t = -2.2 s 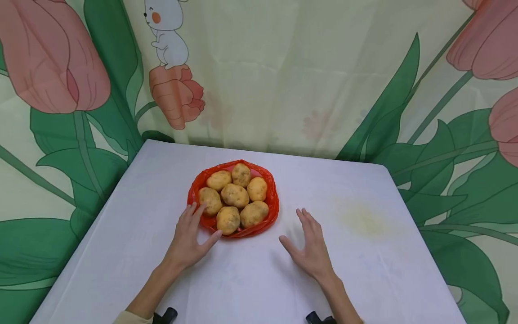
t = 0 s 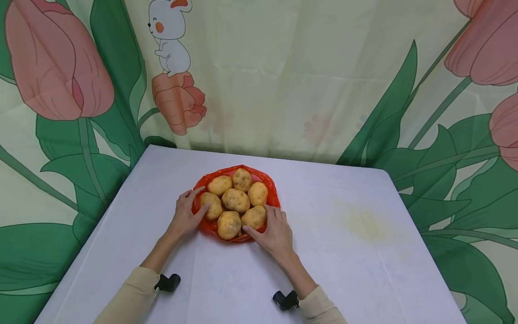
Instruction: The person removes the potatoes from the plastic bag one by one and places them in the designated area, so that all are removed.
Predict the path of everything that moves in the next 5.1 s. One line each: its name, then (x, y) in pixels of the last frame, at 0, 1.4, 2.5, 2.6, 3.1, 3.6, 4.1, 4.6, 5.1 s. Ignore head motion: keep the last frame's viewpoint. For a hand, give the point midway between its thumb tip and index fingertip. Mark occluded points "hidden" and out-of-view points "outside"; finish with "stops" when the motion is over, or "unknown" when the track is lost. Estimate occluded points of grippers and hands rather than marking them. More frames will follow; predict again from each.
yellow-brown potato: (254, 218) (257, 220) (268, 212) (271, 212) (289, 209) (297, 205) (299, 200) stops
right hand: (256, 217) (260, 219) (271, 212) (274, 212) (294, 209) (302, 205) (303, 199) (302, 197) (301, 196)

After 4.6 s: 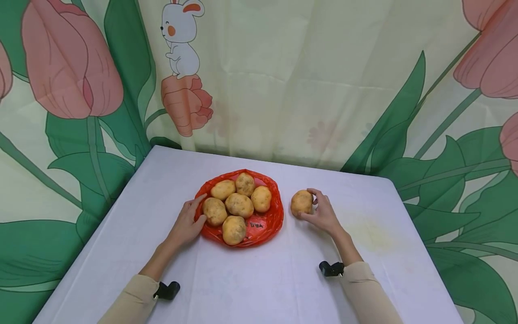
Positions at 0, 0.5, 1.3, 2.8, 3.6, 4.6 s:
right hand: (306, 203) (306, 202) (302, 204) (254, 221) (238, 229) (235, 231)

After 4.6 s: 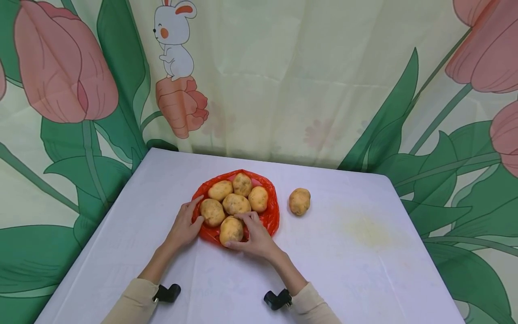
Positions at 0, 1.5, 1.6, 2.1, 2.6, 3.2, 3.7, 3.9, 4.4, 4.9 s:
yellow-brown potato: (231, 231) (241, 234) (245, 235) (261, 241) (274, 239) (293, 235) (308, 230) (314, 226) (319, 221) (321, 214)
right hand: (232, 231) (241, 237) (245, 238) (262, 243) (275, 242) (294, 238) (310, 231) (316, 227) (320, 220) (323, 214)

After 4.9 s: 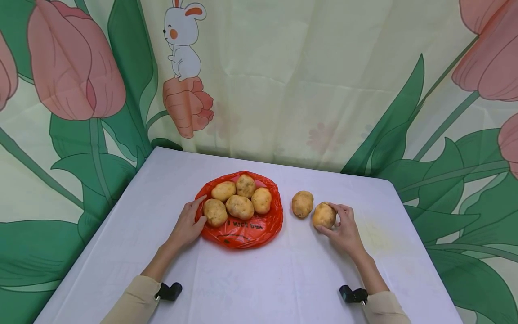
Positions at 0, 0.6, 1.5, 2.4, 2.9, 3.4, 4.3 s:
yellow-brown potato: (324, 217) (328, 213) (330, 212) (335, 213) stops
right hand: (326, 217) (330, 214) (331, 211) (312, 212) (293, 215) (278, 218) (262, 217)

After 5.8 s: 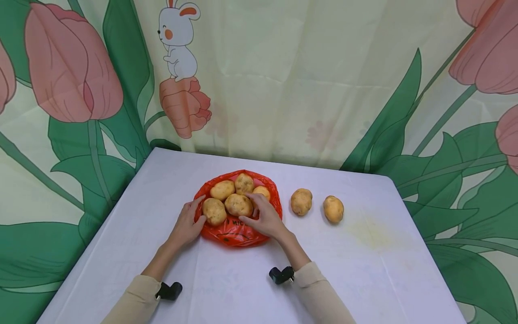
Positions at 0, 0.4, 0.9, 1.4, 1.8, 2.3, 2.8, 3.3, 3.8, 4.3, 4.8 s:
yellow-brown potato: (239, 205) (238, 206) (238, 205) (238, 207) (239, 208) (241, 209) (242, 214) (245, 219) (255, 222) (266, 224) (283, 224)
right hand: (245, 207) (243, 206) (241, 206) (241, 208) (242, 209) (244, 210) (245, 216) (250, 222) (259, 226) (271, 228) (287, 228)

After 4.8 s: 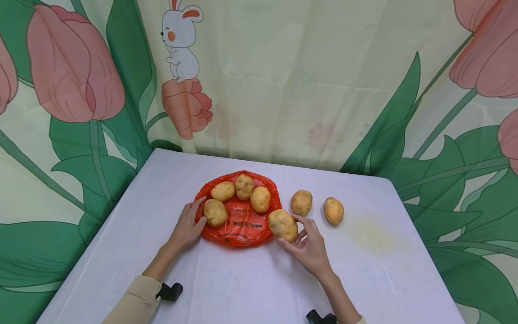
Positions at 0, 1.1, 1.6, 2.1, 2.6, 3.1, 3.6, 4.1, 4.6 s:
yellow-brown potato: (283, 225) (317, 222) (332, 216) (345, 216) (357, 215) stops
right hand: (288, 230) (324, 227) (340, 221) (354, 219) (365, 219) stops

